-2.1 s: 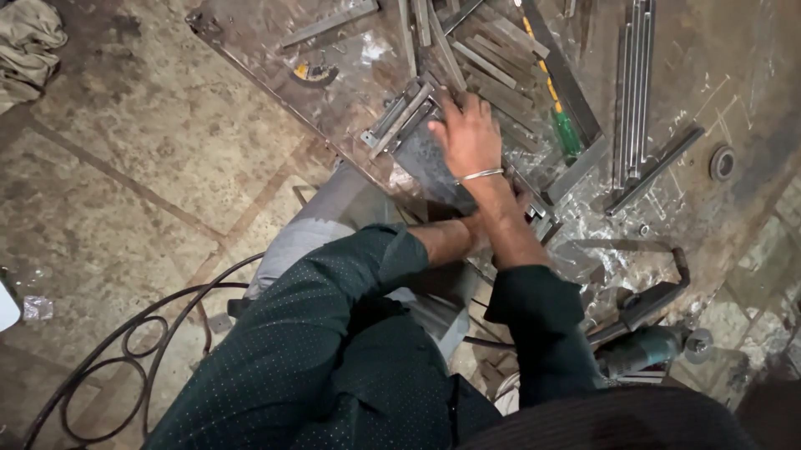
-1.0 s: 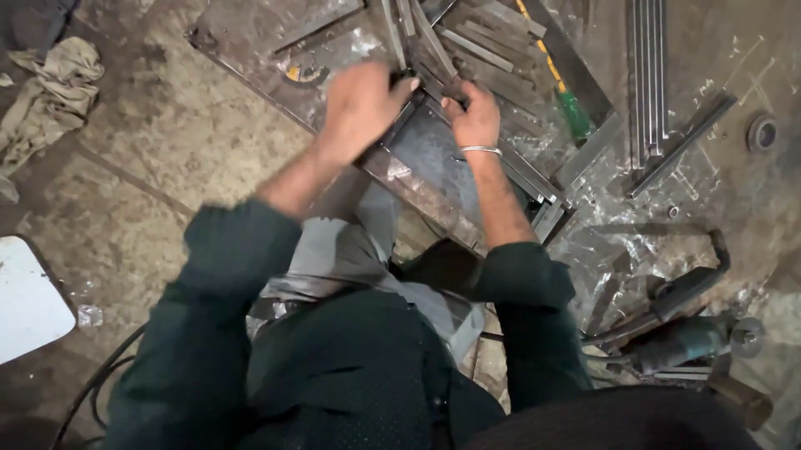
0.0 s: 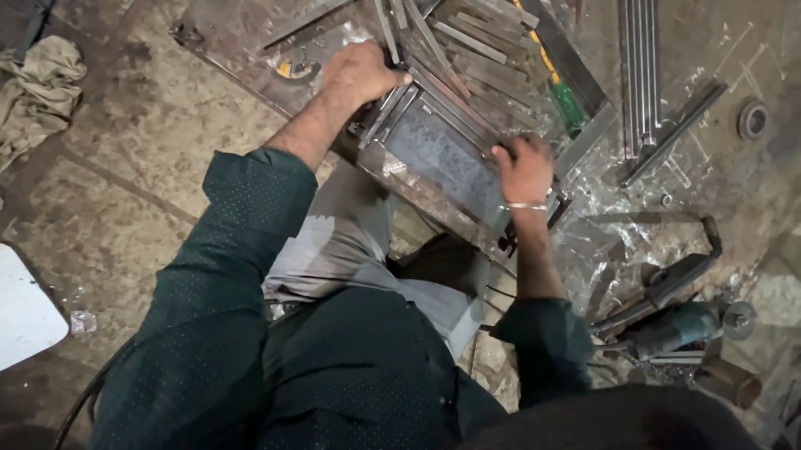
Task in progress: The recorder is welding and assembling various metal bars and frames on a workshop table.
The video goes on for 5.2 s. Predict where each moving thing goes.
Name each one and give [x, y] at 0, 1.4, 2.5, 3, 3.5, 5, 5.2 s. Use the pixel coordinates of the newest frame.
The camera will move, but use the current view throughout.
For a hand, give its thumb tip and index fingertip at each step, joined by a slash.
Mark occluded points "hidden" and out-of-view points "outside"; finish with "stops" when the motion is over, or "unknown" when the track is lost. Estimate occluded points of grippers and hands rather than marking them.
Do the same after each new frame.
black MIG welding torch: [680, 278] [680, 278] [680, 278] [680, 278] [680, 278] [504, 167] [497, 158]
left hand: [407, 81]/[376, 70] [419, 82]/[382, 73] [465, 180]/[477, 139] [475, 184]/[481, 140] [470, 176]/[472, 129] [468, 178]/[468, 135] [469, 179]/[467, 133]
right hand: [493, 147]/[507, 139] [496, 153]/[504, 144] [545, 195]/[556, 193] [544, 216]/[554, 214] [593, 228]/[603, 227] [497, 168]/[509, 179] [492, 158]/[504, 184]

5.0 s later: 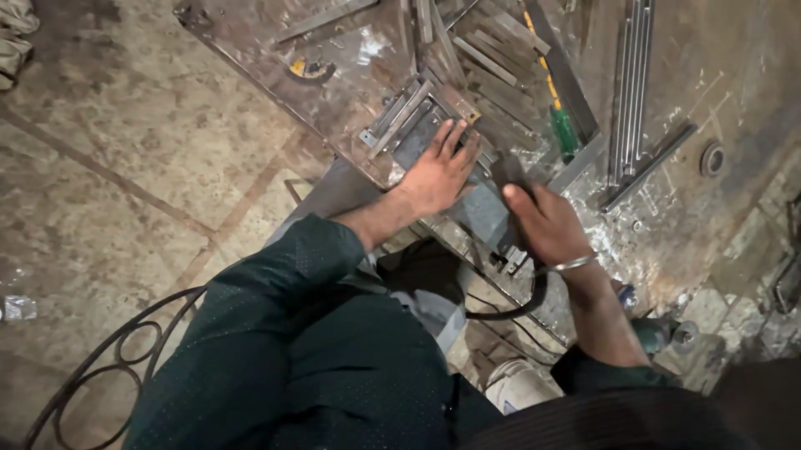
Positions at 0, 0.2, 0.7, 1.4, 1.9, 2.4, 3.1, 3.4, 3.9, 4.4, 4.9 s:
black MIG welding torch: [516, 188] [509, 177] [497, 169] [498, 169] [496, 171] [494, 171] [515, 187] [600, 230] [638, 279] stops
left hand: [473, 189]/[476, 146] [473, 190]/[475, 144] [475, 190]/[473, 150] [473, 189]/[475, 149] [471, 190]/[475, 150] [467, 191]/[476, 150] [462, 186]/[469, 148] [467, 188]/[470, 145] [481, 200]/[487, 155] [500, 221]/[512, 177] [512, 242]/[529, 203]
right hand: [512, 190]/[518, 198] [506, 178]/[512, 202] [493, 169]/[496, 196] [494, 172]/[500, 196] [493, 175]/[497, 200] [490, 173]/[491, 194] [517, 191]/[507, 191] [609, 231]/[596, 238] [610, 277]/[638, 284] [507, 274]/[528, 275] [500, 281]/[519, 274]

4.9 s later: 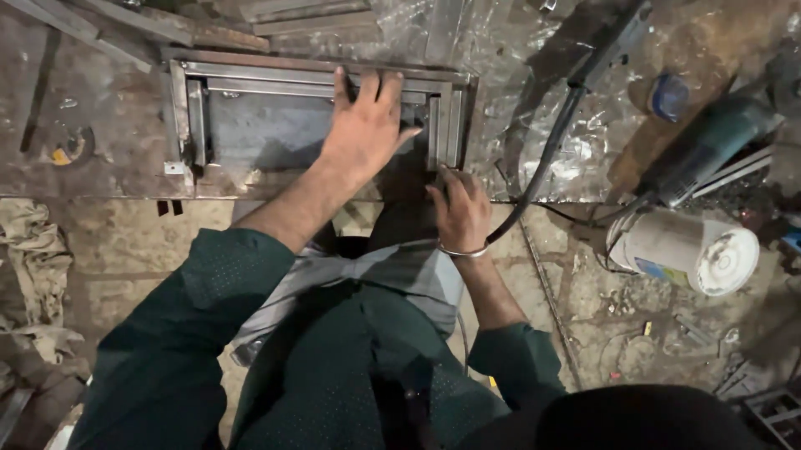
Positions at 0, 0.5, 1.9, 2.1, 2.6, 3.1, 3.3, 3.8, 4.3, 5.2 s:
black MIG welding torch: [612, 45] [612, 45] [612, 45] [612, 45] [612, 45] [612, 45] [612, 45] [612, 45] [606, 42] [637, 143]
left hand: [413, 135]/[392, 79] [438, 157]/[393, 84] [439, 159]/[392, 94] [439, 157]/[393, 96] [436, 142]/[394, 93] [434, 142]/[392, 94] [434, 143]/[393, 94] [423, 132]/[391, 91] [438, 136]/[393, 82] [429, 115]/[400, 75]
right hand: [430, 187]/[441, 165] [432, 186]/[446, 166] [436, 140]/[438, 83] [438, 134]/[438, 81] [441, 129]/[440, 79] [435, 133]/[434, 79] [435, 138]/[433, 81] [466, 135]/[474, 81] [562, 68]/[625, 45] [633, 156]/[616, 149]

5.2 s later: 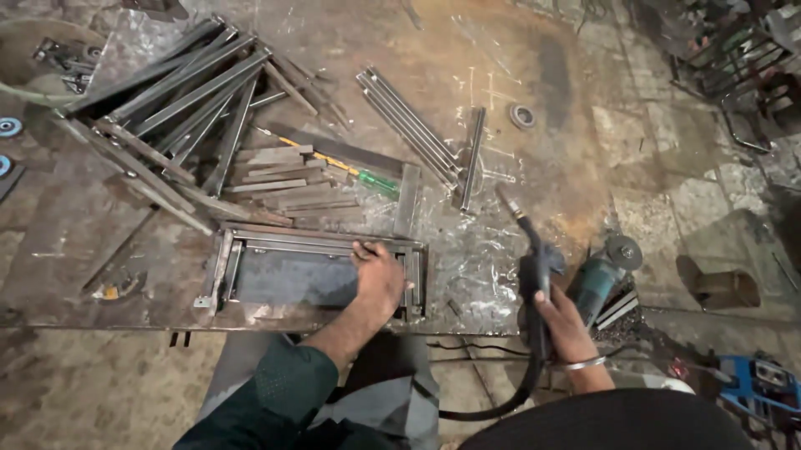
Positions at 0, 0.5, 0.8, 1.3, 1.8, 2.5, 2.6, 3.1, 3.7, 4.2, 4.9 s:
black MIG welding torch: [538, 285] [493, 329] [477, 325] [464, 315] [462, 312] [461, 312] [461, 312] [461, 311] [471, 307] [464, 314] [464, 314]
left hand: [402, 280]/[379, 256] [403, 291]/[380, 262] [410, 295]/[376, 262] [411, 295]/[379, 265] [412, 298]/[379, 268] [397, 289]/[379, 265] [398, 291]/[380, 269] [404, 295]/[380, 269] [409, 292]/[380, 263] stops
right hand: [539, 294]/[530, 292] [497, 332]/[500, 343] [479, 328]/[488, 350] [469, 319]/[478, 341] [468, 316]/[476, 339] [466, 317]/[473, 338] [465, 316]/[470, 336] [465, 317]/[475, 341] [478, 311]/[478, 328] [470, 319]/[475, 340] [468, 320]/[476, 340]

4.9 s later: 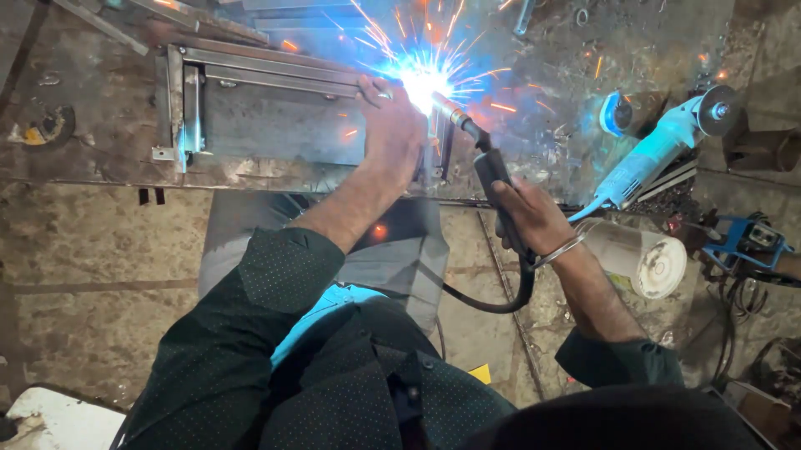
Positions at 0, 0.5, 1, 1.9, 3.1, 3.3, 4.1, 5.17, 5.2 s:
black MIG welding torch: [496, 179] [500, 176] [506, 171] [232, 136] [221, 137] [222, 140] [221, 135] [214, 133] [210, 134]
left hand: [425, 140]/[392, 102] [412, 130]/[391, 96] [406, 127]/[375, 83] [340, 142]/[321, 105] [333, 127]/[337, 106] [329, 128]/[324, 102] [338, 140]/[319, 97] [340, 123]/[333, 94] [341, 126]/[334, 95]
right hand: [497, 183]/[500, 205] [501, 182]/[503, 204] [515, 172]/[513, 187] [263, 129]/[286, 138] [256, 130]/[284, 145] [253, 134]/[278, 143] [253, 128]/[281, 139] [246, 126]/[279, 141] [242, 127]/[275, 142]

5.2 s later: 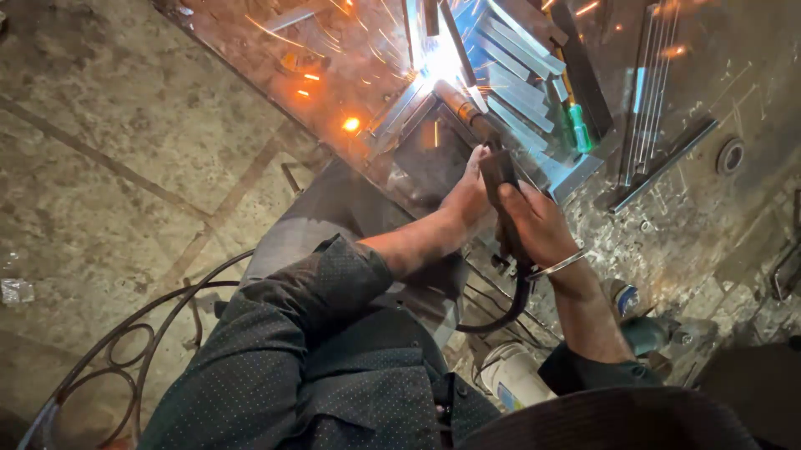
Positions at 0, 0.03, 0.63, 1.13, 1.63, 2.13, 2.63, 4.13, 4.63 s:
black MIG welding torch: [501, 180] [501, 180] [506, 180] [505, 180] [538, 216] [638, 289] [649, 284] stops
left hand: [491, 200]/[501, 179] [490, 202]/[501, 179] [490, 211]/[502, 176] [493, 214]/[502, 185] [493, 208]/[502, 161] [500, 222]/[517, 164] [483, 216]/[486, 173] [396, 150]/[386, 122] [396, 150]/[377, 138]
right hand: [507, 186]/[493, 200] [508, 185]/[492, 199] [513, 187]/[498, 192] [511, 186]/[491, 189] [552, 222]/[537, 216] [633, 274]/[638, 288] [535, 289]/[549, 289] [508, 274]/[514, 283] [519, 285]/[557, 281]

